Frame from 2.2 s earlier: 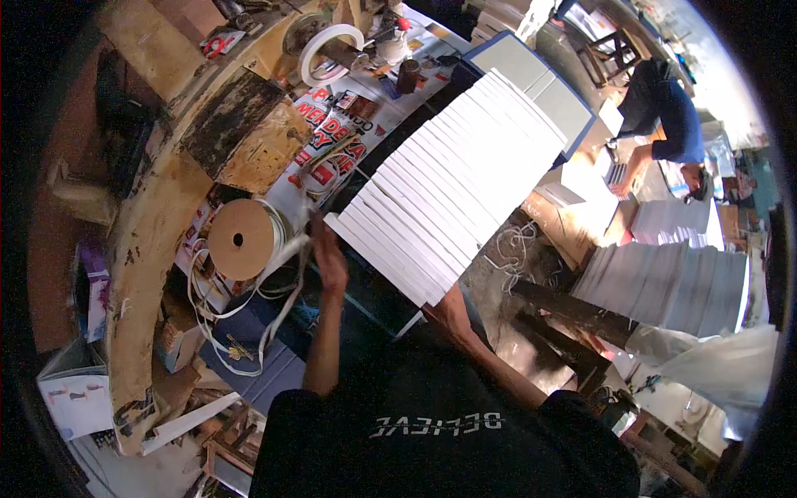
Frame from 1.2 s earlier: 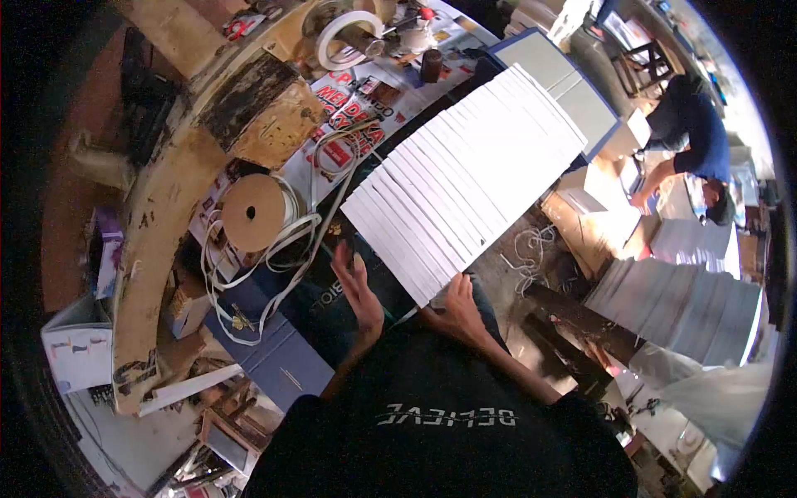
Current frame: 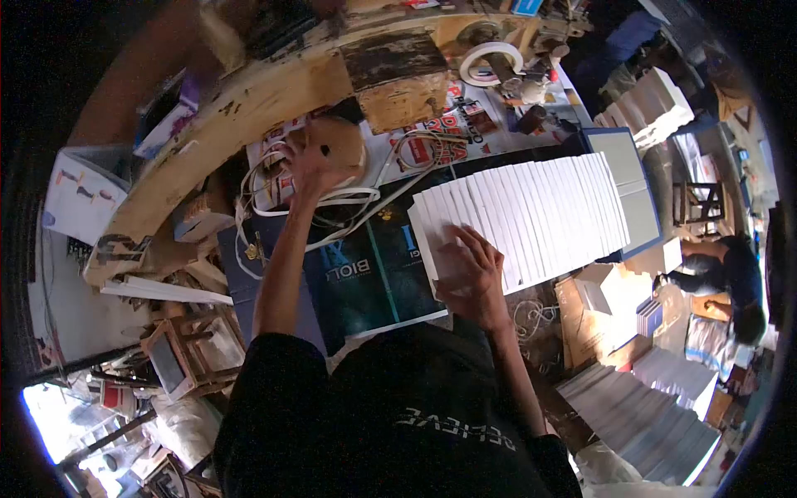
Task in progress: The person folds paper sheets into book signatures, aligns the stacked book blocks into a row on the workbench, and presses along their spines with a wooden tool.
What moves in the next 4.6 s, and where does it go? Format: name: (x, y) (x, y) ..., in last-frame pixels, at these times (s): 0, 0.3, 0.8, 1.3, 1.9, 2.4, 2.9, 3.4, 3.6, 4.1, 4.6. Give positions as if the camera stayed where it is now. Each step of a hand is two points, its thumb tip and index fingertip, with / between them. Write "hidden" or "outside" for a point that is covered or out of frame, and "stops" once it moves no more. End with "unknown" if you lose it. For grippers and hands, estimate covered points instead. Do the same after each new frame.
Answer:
cardboard spool of white ribbon: (331, 152) (337, 195) (392, 262) (392, 262) hidden hidden hidden hidden hidden hidden hidden
white book block with dark blue cover page: (610, 286) (610, 286) (610, 286) (610, 286) (610, 286) (610, 286) (610, 286) (610, 286) (600, 293) (610, 309) (611, 309)
left hand: (363, 176)/(310, 120) (361, 231)/(311, 181) (416, 292)/(410, 209) (695, 413)/(704, 401) (692, 379)/(695, 374) (608, 274)/(596, 269) (587, 264)/(585, 267) (603, 255)/(600, 257) (605, 272)/(608, 265) (601, 292)/(611, 271) (611, 306)/(625, 288)
right hand: (447, 281)/(447, 244) (447, 279)/(449, 246) (467, 299)/(477, 263) (549, 343)/(549, 339) (614, 348)/(599, 348) (607, 320)/(598, 314) (596, 307)/(592, 303) (583, 315)/(581, 307) (610, 318)/(609, 318) (609, 318)/(611, 321) (609, 321)/(611, 324)

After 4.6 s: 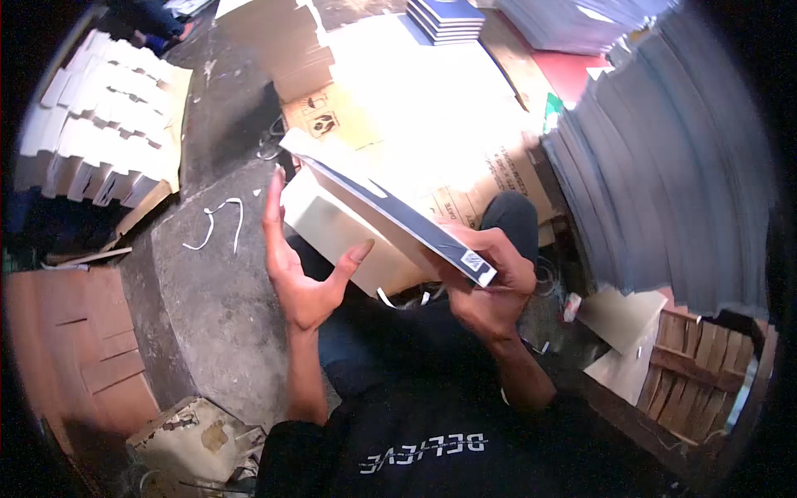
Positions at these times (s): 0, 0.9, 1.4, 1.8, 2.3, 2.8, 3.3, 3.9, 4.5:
white book block with dark blue cover page: (386, 212) (401, 205) (421, 191) (432, 182) (443, 175) hidden hidden hidden hidden
white book block: (342, 237) (342, 237) (342, 237) (363, 221) (470, 194) (447, 175) hidden hidden hidden
white book block: hidden hidden hidden hidden (350, 218) (350, 218) (377, 196) (371, 235) (456, 181)
left hand: (365, 239)/(278, 177) (329, 238)/(246, 194) (359, 280)/(282, 223) (376, 270)/(288, 216) (375, 293)/(309, 242) (348, 271)/(301, 236) (360, 258)/(321, 218) (343, 231)/(354, 213) (329, 239)/(294, 209)
right hand: (430, 254)/(449, 238) (459, 246)/(479, 227) (462, 209)/(446, 194) (410, 177)/(432, 157) (477, 153)/(461, 153) (466, 149)/(479, 140) (403, 200)/(415, 182) (389, 213)/(368, 233) (497, 150)/(506, 137)

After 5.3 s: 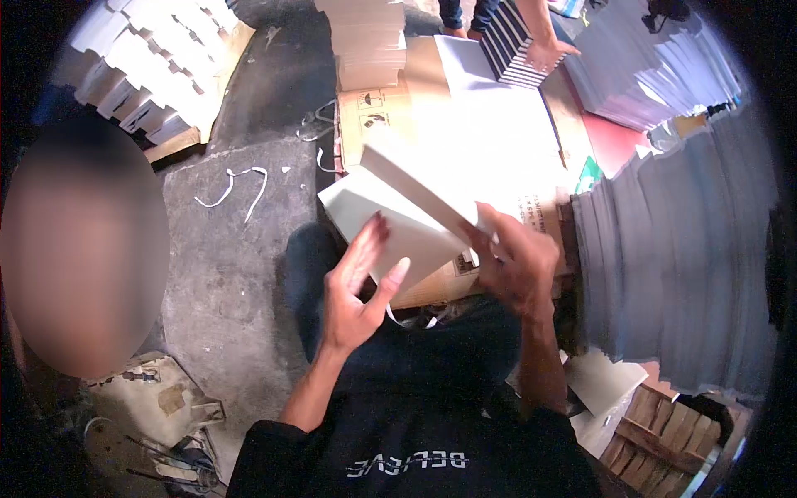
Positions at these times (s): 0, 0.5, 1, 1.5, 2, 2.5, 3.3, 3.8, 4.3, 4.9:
white book block: (423, 193) (502, 217) (505, 203) hidden hidden hidden hidden hidden hidden hidden
white book block: (380, 230) (380, 230) (380, 230) (404, 220) (416, 194) (421, 206) (522, 189) (481, 213) hidden hidden
white book block: hidden hidden hidden hidden hidden (436, 262) (436, 262) (436, 262) (392, 230) (460, 226)
left hand: (402, 267)/(375, 218) (421, 270)/(404, 207) (374, 279)/(324, 220) (404, 290)/(351, 220) (411, 261)/(361, 195) (406, 237)/(372, 180) (533, 159)/(535, 99) outside/(575, 436) (383, 262)/(346, 230) (366, 254)/(330, 224)
right hand: (475, 228)/(478, 208) (526, 208)/(504, 209) (531, 210)/(507, 206) (495, 200)/(506, 197) (467, 239)/(478, 215) (521, 236)/(541, 210) (554, 217)/(561, 201) (509, 224)/(529, 221) (458, 196)/(459, 198) (495, 209)/(479, 212)

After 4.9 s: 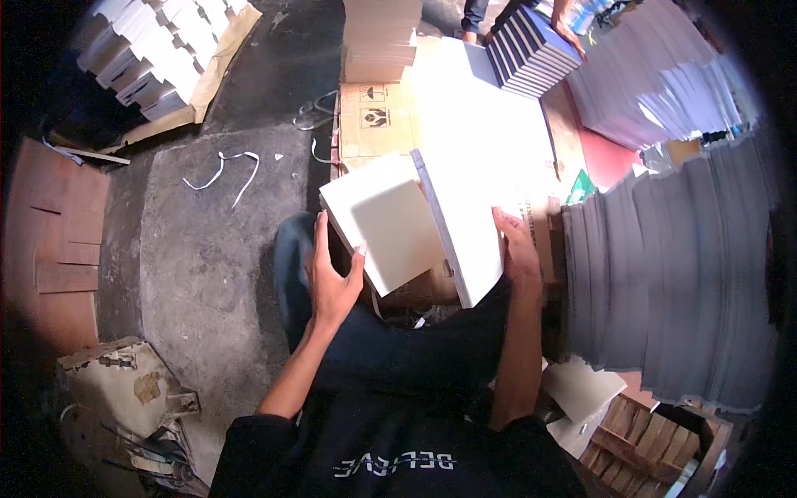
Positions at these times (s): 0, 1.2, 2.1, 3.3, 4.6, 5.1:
white book block: (386, 222) (387, 219) (385, 219) (489, 200) hidden hidden
white book block: hidden hidden hidden (387, 219) (386, 220) (420, 177)
left hand: (363, 248)/(328, 214) (407, 260)/(358, 223) (356, 253)/(335, 226) (356, 213)/(320, 162) (360, 249)/(323, 192) (402, 235)/(398, 201)
right hand: (494, 213)/(477, 214) (445, 211)/(453, 208) (410, 208)/(430, 211) (510, 222)/(513, 212) (418, 206)/(426, 214) (471, 193)/(469, 184)

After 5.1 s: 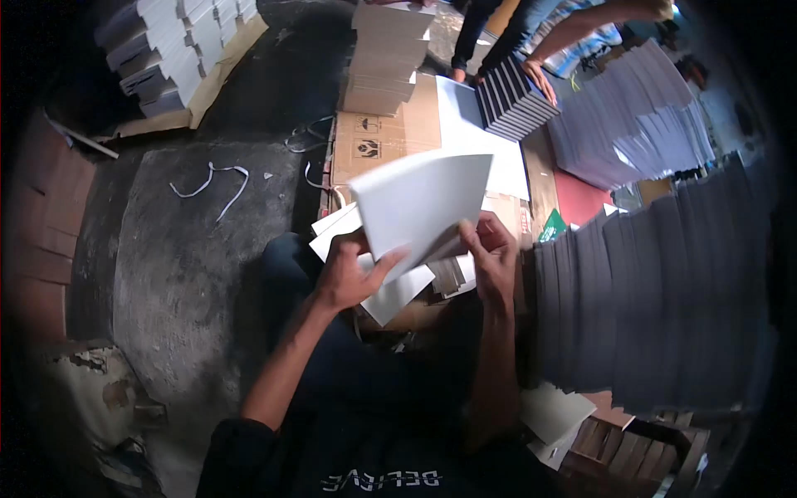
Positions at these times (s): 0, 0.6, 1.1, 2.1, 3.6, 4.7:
white book block: (421, 209) (471, 238) (474, 229) hidden hidden hidden
white book block: hidden (369, 240) (386, 229) (497, 226) (472, 234) (472, 234)
white book block: hidden hidden hidden (369, 253) (375, 261) (369, 297)
small bundle of white book blocks: hidden hidden hidden hidden (335, 272) (317, 298)
left hand: (401, 261)/(398, 230) (433, 298)/(426, 243) (392, 236)/(401, 210) (340, 244)/(308, 233) (361, 278)/(345, 263) (320, 308)/(325, 291)
right hand: (464, 227)/(462, 219) (499, 255)/(499, 252) (489, 248)/(492, 246) (498, 261)/(499, 239) (384, 263)/(398, 262) (415, 282)/(407, 281)

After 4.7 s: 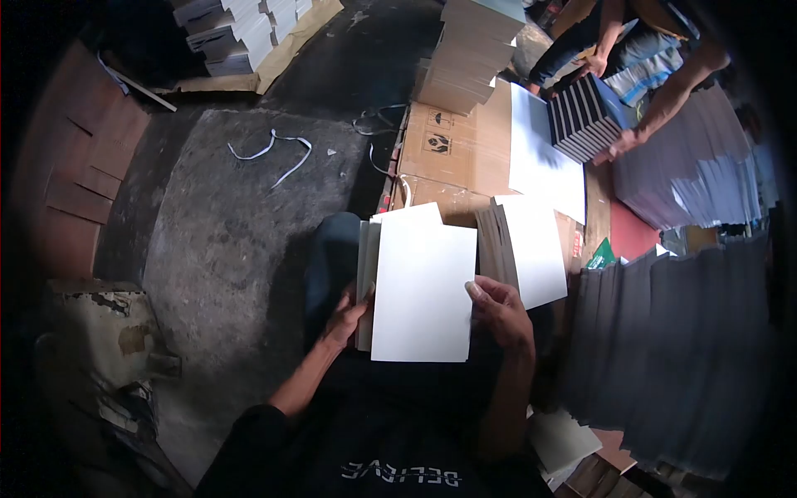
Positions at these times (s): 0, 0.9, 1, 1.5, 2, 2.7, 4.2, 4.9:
white book block: (423, 293) (559, 306) (537, 295) (465, 306) (456, 336) (615, 234) (551, 259) (551, 259)
small bundle of white book blocks: (369, 284) (406, 275) (418, 278) (419, 293) (408, 299) (583, 245) (521, 259) (521, 259)
white book block: hidden hidden hidden hidden hidden (393, 241) (416, 253) (435, 256)
left hand: (371, 294)/(377, 278) (374, 274)/(394, 273) (382, 276)/(396, 274) (422, 291)/(428, 282) (400, 302)/(413, 282) (354, 229)/(373, 229) (406, 242)/(367, 239) (418, 250)/(411, 235)
right hand: (472, 286)/(463, 283) (566, 312)/(580, 323) (509, 312)/(531, 323) (483, 289)/(476, 281) (496, 312)/(500, 280) (605, 312)/(636, 283) (459, 273)/(466, 252) (443, 260)/(447, 256)

